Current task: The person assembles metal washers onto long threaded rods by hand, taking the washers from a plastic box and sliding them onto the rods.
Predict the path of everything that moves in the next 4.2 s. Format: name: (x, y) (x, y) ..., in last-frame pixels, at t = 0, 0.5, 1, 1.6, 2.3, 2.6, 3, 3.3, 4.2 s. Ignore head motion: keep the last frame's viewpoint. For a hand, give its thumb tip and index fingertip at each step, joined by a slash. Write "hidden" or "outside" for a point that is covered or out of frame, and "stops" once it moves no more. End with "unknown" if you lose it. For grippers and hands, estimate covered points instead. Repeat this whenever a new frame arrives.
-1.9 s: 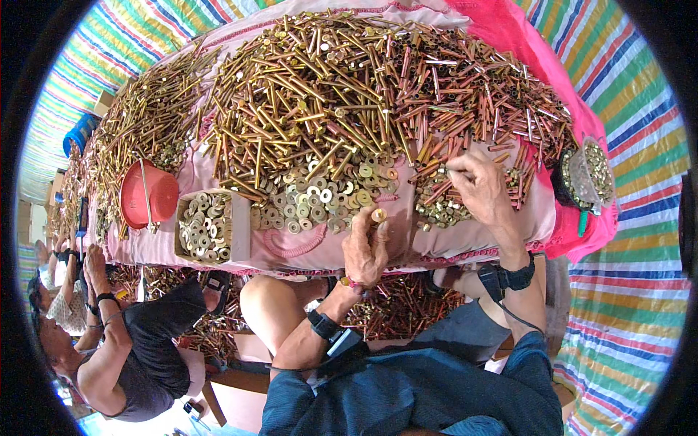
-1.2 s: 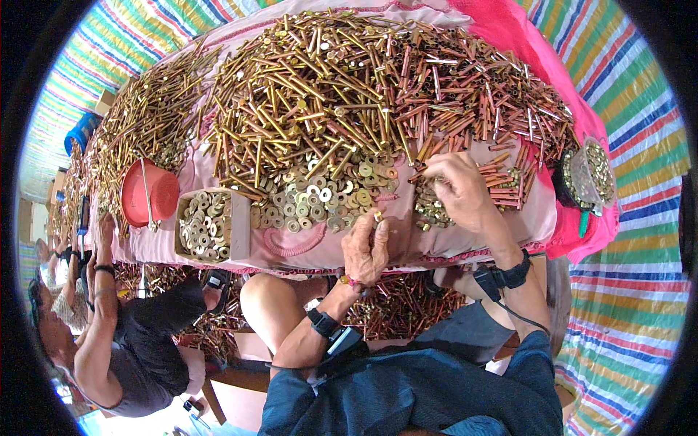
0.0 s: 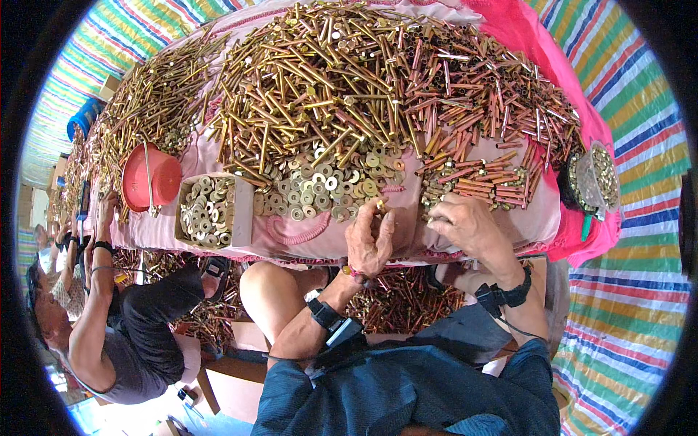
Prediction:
brass threaded bolt: (380, 208) (378, 208) (390, 210) (388, 211) (386, 217) (388, 215) (386, 215) (399, 228) hidden
small hex nut: hidden (420, 201) (390, 206) (387, 207) (386, 210) (386, 211) (385, 212) hidden hidden
left hand: (390, 215)/(384, 200) (389, 215)/(385, 201) (388, 222)/(386, 195) (386, 228)/(385, 196) (382, 229)/(386, 206) (382, 230)/(388, 210) (386, 229)/(388, 208) (400, 236)/(400, 228) (372, 208)/(379, 200)
right hand: (435, 224)/(436, 213) (420, 209)/(423, 198) (397, 207)/(392, 190) (394, 213)/(388, 200) (384, 222)/(389, 204) (382, 223)/(392, 206) (377, 228)/(393, 211) (388, 180)/(401, 175) (392, 220)/(397, 216)

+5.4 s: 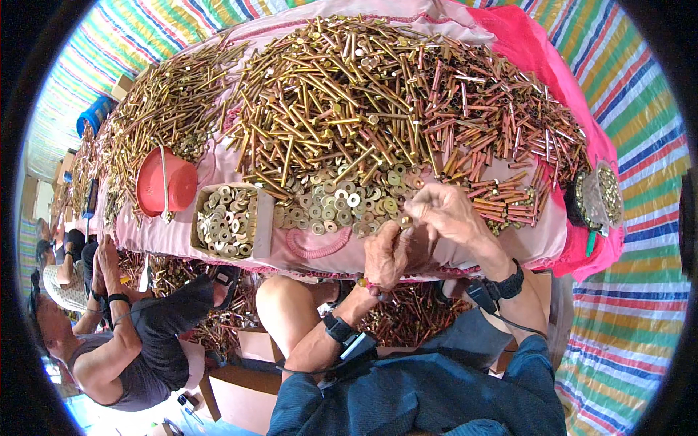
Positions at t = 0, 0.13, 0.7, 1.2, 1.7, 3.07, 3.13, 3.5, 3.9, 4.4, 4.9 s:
small hex nut: hidden hidden hidden hidden hidden (434, 217) (431, 214) (407, 219) (403, 219) (403, 222) hidden
left hand: (408, 231)/(405, 230) (407, 231)/(405, 225) (408, 229)/(399, 207) (408, 229)/(406, 215) (411, 232)/(408, 212) (403, 228)/(397, 211) (403, 228)/(397, 211) (405, 231)/(400, 210) (404, 236)/(401, 211) (401, 237)/(403, 219) (396, 242)/(402, 225)
right hand: (413, 205)/(420, 210) (447, 183)/(449, 183) (462, 200)/(458, 189) (433, 182)/(431, 166) (422, 200)/(425, 179) (440, 222)/(442, 213) (435, 220)/(435, 211) (412, 224)/(406, 215) (404, 228)/(404, 217) (404, 230)/(408, 215) (404, 232)/(404, 218)

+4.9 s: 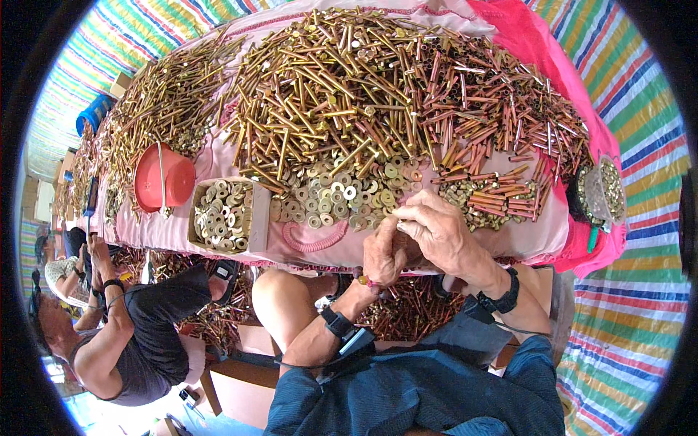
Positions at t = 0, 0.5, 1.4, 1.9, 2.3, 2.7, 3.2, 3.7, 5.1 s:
brass threaded bolt: (398, 226) (397, 227) (400, 224) (398, 227) (400, 231) (421, 249) hidden hidden hidden
brass threaded bolt: hidden hidden hidden hidden hidden hidden hidden (373, 221) (396, 228)
left hand: (394, 236)/(400, 219) (394, 241)/(401, 221) (395, 243)/(400, 220) (396, 243)/(401, 221) (395, 237)/(402, 222) (425, 256)/(420, 247) (414, 248)/(414, 242) (382, 224)/(372, 203) (405, 233)/(403, 228)
right hand: (401, 226)/(400, 212) (402, 226)/(402, 214) (400, 230)/(402, 213) (396, 230)/(403, 214) (396, 242)/(408, 220) (403, 200)/(413, 197) (384, 167)/(372, 158) (379, 214)/(376, 206) (399, 194)/(389, 178)

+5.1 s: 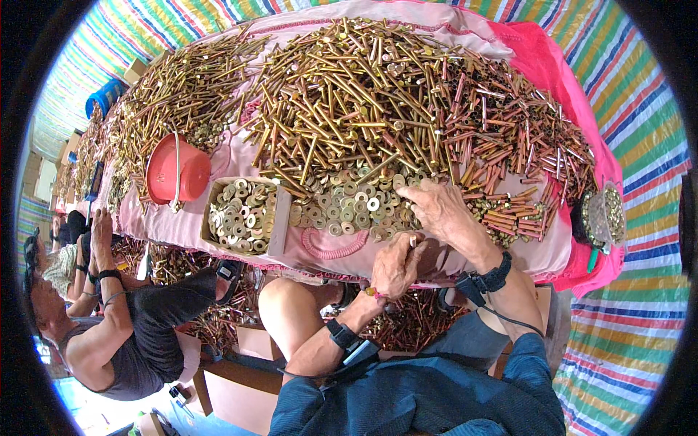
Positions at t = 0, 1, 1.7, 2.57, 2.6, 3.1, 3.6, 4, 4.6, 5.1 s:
brass threaded bolt: (412, 241) (412, 243) (422, 245) (395, 218) (394, 218) (422, 240) stops
flat metal washer: hidden hidden hidden hidden hidden (421, 199) (421, 224) (421, 236) hidden hidden
left hand: (421, 246)/(419, 241) (420, 246)/(418, 239) (428, 247)/(429, 239) (397, 222)/(410, 222) (397, 223)/(410, 222) (426, 245)/(427, 234) (426, 246)/(422, 245) (426, 245)/(426, 234) stops
right hand: (417, 208)/(409, 192) (416, 208)/(415, 198) (444, 217)/(440, 209) (431, 226)/(434, 218) (431, 226)/(434, 218) (424, 199)/(431, 190) (424, 227)/(427, 228) (471, 194)/(473, 193) (456, 198)/(460, 192) (437, 228)/(440, 201)

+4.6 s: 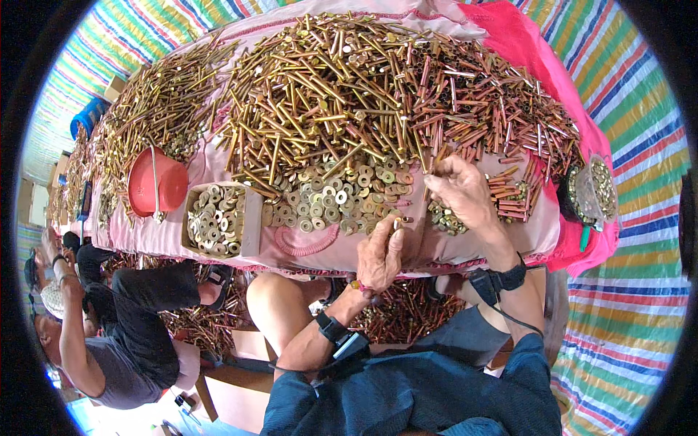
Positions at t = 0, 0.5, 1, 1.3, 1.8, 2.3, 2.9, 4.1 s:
brass threaded bolt: (397, 225) (396, 225) (382, 227) (387, 226) (404, 227) (408, 217) (413, 220) (415, 220)
left hand: (401, 232)/(396, 216) (403, 235)/(399, 218) (394, 235)/(387, 217) (395, 231)/(391, 215) (408, 236)/(403, 216) (410, 234)/(407, 211) stops
right hand: (427, 183)/(431, 178) (406, 216)/(405, 188) (416, 219)/(418, 210) (412, 218)/(407, 207) (413, 223)/(406, 213) (411, 217)/(407, 210) (413, 226)/(413, 215) (409, 230)/(420, 219)

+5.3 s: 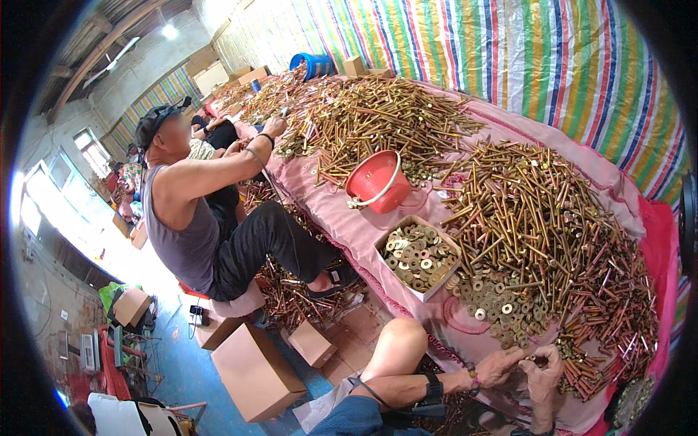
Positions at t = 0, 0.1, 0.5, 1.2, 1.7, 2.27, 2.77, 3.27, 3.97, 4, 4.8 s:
brass threaded bolt: (528, 358) (529, 357) (526, 358) (514, 361) hidden hidden hidden hidden hidden hidden hidden
brass threaded bolt: hidden hidden hidden hidden hidden (508, 329) (519, 350) (522, 346) (519, 349) (519, 348) (528, 351)
flat metal washer: hidden hidden hidden hidden hidden hidden hidden (543, 334) (521, 348) (520, 347) hidden
left hand: (509, 371)/(529, 352) (511, 370)/(530, 352) (510, 371)/(527, 355) (514, 365)/(520, 357) (515, 381)/(515, 374) (516, 340)/(515, 344) (516, 356)/(518, 350) (516, 356)/(525, 343) (517, 356)/(514, 355) (517, 355)/(514, 354) (526, 358)/(533, 342)
right hand: (524, 361)/(538, 357) (524, 360)/(537, 355) (524, 362)/(537, 357) (522, 358)/(535, 357) (538, 306)/(545, 297) (521, 350)/(519, 350) (540, 330)/(543, 330) (549, 335)/(542, 342) (566, 332)/(571, 324) (567, 333)/(571, 323) (579, 330)/(585, 323)

